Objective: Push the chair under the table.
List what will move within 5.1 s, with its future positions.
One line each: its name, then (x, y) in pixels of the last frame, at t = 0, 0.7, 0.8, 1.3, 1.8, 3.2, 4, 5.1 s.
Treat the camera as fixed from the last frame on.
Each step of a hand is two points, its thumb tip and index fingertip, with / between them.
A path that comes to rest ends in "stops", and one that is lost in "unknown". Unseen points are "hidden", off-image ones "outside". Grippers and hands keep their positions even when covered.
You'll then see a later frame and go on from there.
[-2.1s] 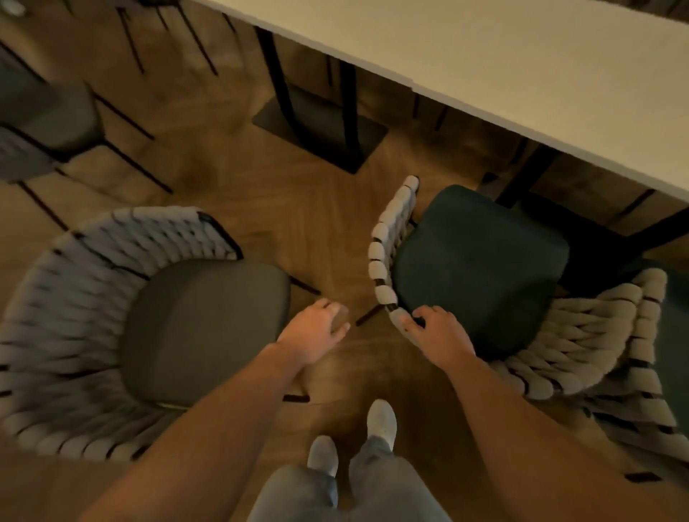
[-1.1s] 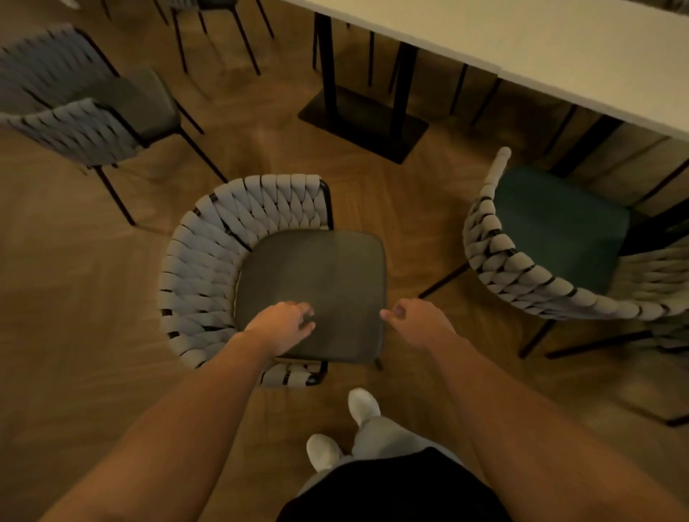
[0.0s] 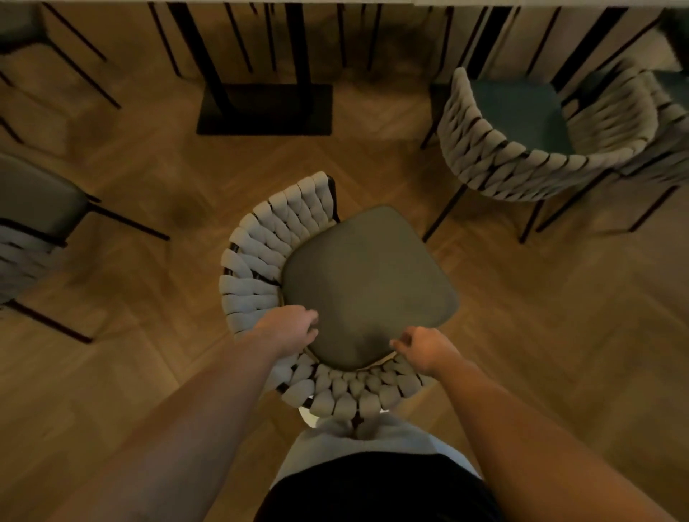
woven armchair with grey seat: (344, 296) (344, 296) (344, 296) (347, 297) (353, 300) (340, 236) (339, 232) (352, 185)
left hand: (315, 328)/(310, 324) (250, 315)/(249, 314) (230, 314)/(228, 313) (223, 282)/(205, 297) (248, 271)/(246, 271) (274, 264)/(268, 271) (292, 295)/(295, 274) (306, 214)/(316, 208)
right hand: (389, 341)/(401, 347) (330, 353)/(340, 363) (298, 361)/(306, 373) (274, 369)/(260, 391) (287, 363)/(279, 375) (373, 275)/(378, 288) (337, 301)/(362, 277) (366, 222)/(376, 208)

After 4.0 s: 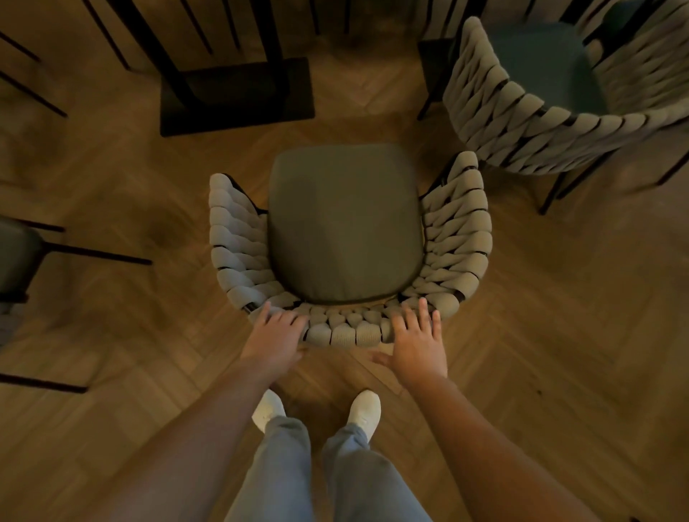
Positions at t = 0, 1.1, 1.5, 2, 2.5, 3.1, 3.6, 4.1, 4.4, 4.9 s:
woven armchair with grey seat: (347, 239) (352, 179) (355, 148) (359, 137) (351, 135) stops
left hand: (311, 345)/(310, 314) (311, 234)/(321, 224) (324, 188)/(331, 179) (340, 170)/(337, 155) (238, 150)/(234, 154) (51, 318)/(59, 318) outside outside outside outside
right hand: (369, 347)/(393, 308) (387, 236)/(395, 214) (396, 184)/(401, 166) (392, 168)/(405, 153) (315, 129)/(328, 128) (124, 226)/(152, 211) (30, 254)/(59, 237) outside outside outside

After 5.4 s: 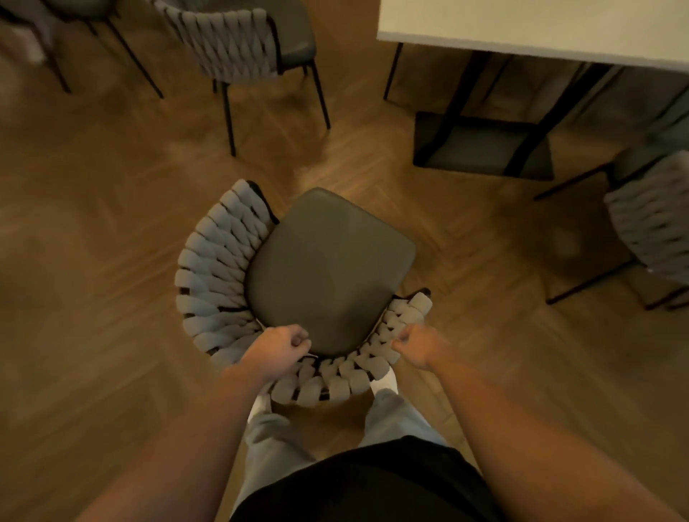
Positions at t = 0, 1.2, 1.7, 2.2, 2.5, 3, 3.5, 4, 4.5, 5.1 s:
woven armchair with grey seat: (307, 285) (318, 289) (324, 293) (355, 292) (377, 293) (410, 286) (428, 281) (428, 281) (427, 278) (469, 248)
left hand: (306, 339)/(304, 334) (195, 301)/(188, 316) unknown
right hand: (392, 341)/(400, 342) (310, 374)/(321, 405) (318, 373)/(312, 397) (364, 374)/(362, 402) (406, 375)/(401, 396) (474, 363)/(471, 383) (504, 350)/(504, 375) (462, 358)/(488, 360) (452, 369)/(461, 348) (521, 317)/(524, 299)

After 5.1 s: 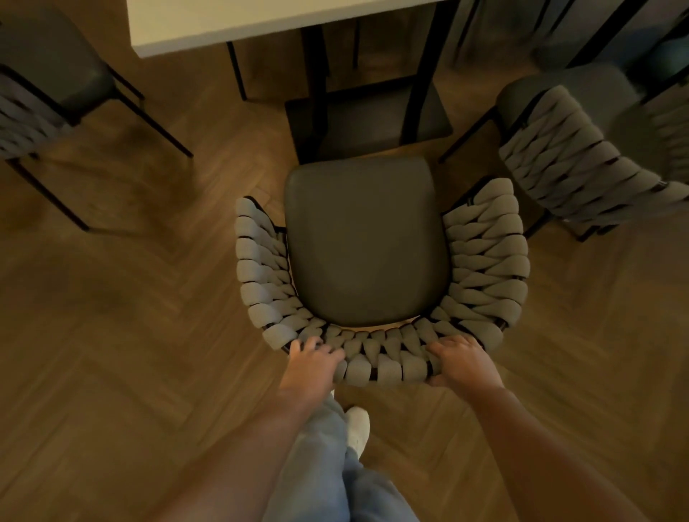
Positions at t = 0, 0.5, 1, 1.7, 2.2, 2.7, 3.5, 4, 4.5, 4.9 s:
woven armchair with grey seat: (374, 260) (398, 223) (415, 207) (410, 198) stops
left hand: (335, 372)/(344, 347) (391, 302)/(396, 282) (439, 280)/(439, 262) (431, 221)/(413, 214) (248, 247)/(244, 246) (65, 244)/(73, 247) outside outside outside outside
right hand: (423, 377)/(425, 344) (470, 301)/(469, 275) (518, 268)/(510, 245) (480, 228)/(487, 223) (319, 205)/(339, 201) (137, 194)/(178, 188) outside outside outside outside

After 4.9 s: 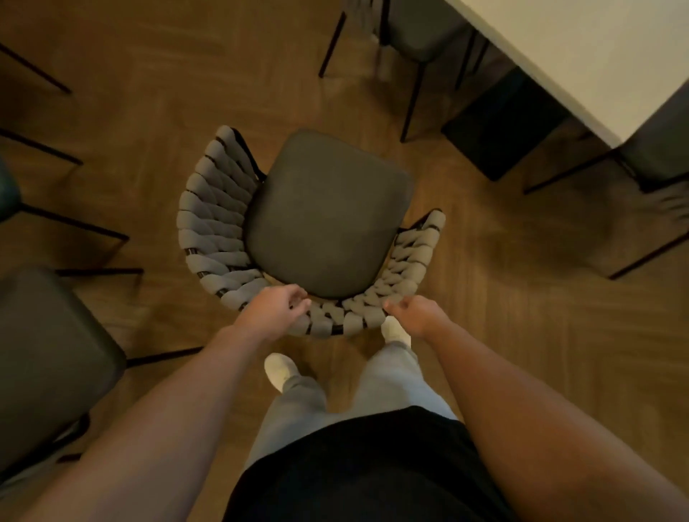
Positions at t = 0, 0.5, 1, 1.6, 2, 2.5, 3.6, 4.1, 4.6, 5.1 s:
woven armchair with grey seat: (314, 228) (314, 228) (317, 234) (317, 232) (332, 234) (376, 237) (383, 235) (403, 207) (429, 176) (446, 157)
left hand: (307, 300)/(304, 295) (298, 335)/(297, 334) (214, 262)/(212, 283) (218, 260)/(205, 254) (232, 241)/(219, 235) (283, 220)/(266, 216) (279, 246)/(302, 235) (312, 213)/(331, 203) (349, 173)/(367, 165) (375, 153)/(392, 144)
right hand: (384, 304)/(397, 315) (354, 325)/(365, 336) (353, 305)/(357, 332) (363, 312)/(357, 333) (364, 320)/(353, 337) (391, 325)/(375, 338) (312, 312)/(340, 315) (347, 269)/(370, 274) (387, 225)/(405, 233) (417, 213)/(431, 207)

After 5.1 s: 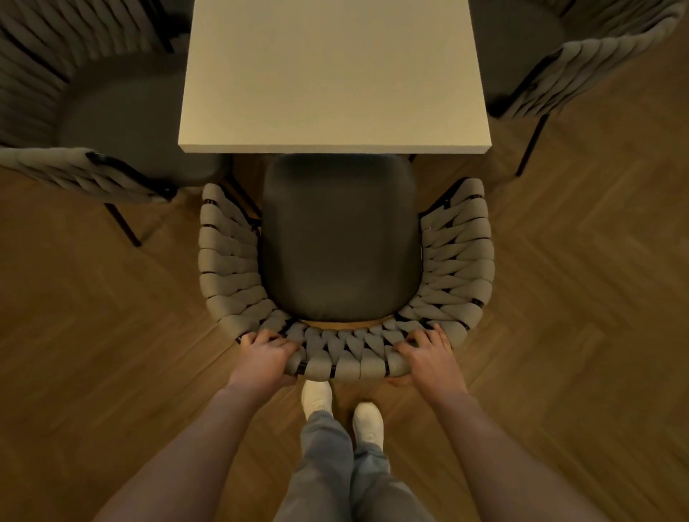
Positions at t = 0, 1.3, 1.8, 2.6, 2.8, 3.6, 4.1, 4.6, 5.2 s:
woven armchair with grey seat: (343, 258) (339, 240) (337, 238) (326, 233) stops
left hand: (298, 370)/(300, 335) (299, 343)/(303, 312) (302, 344)/(299, 311) (484, 247)/(463, 236) (571, 211)/(545, 208) (648, 15)/(626, 27) outside outside outside
right hand: (394, 377)/(395, 351) (384, 348)/(393, 313) (377, 346)/(393, 309) (541, 248)/(543, 251) (631, 216)/(627, 219) outside outside outside outside

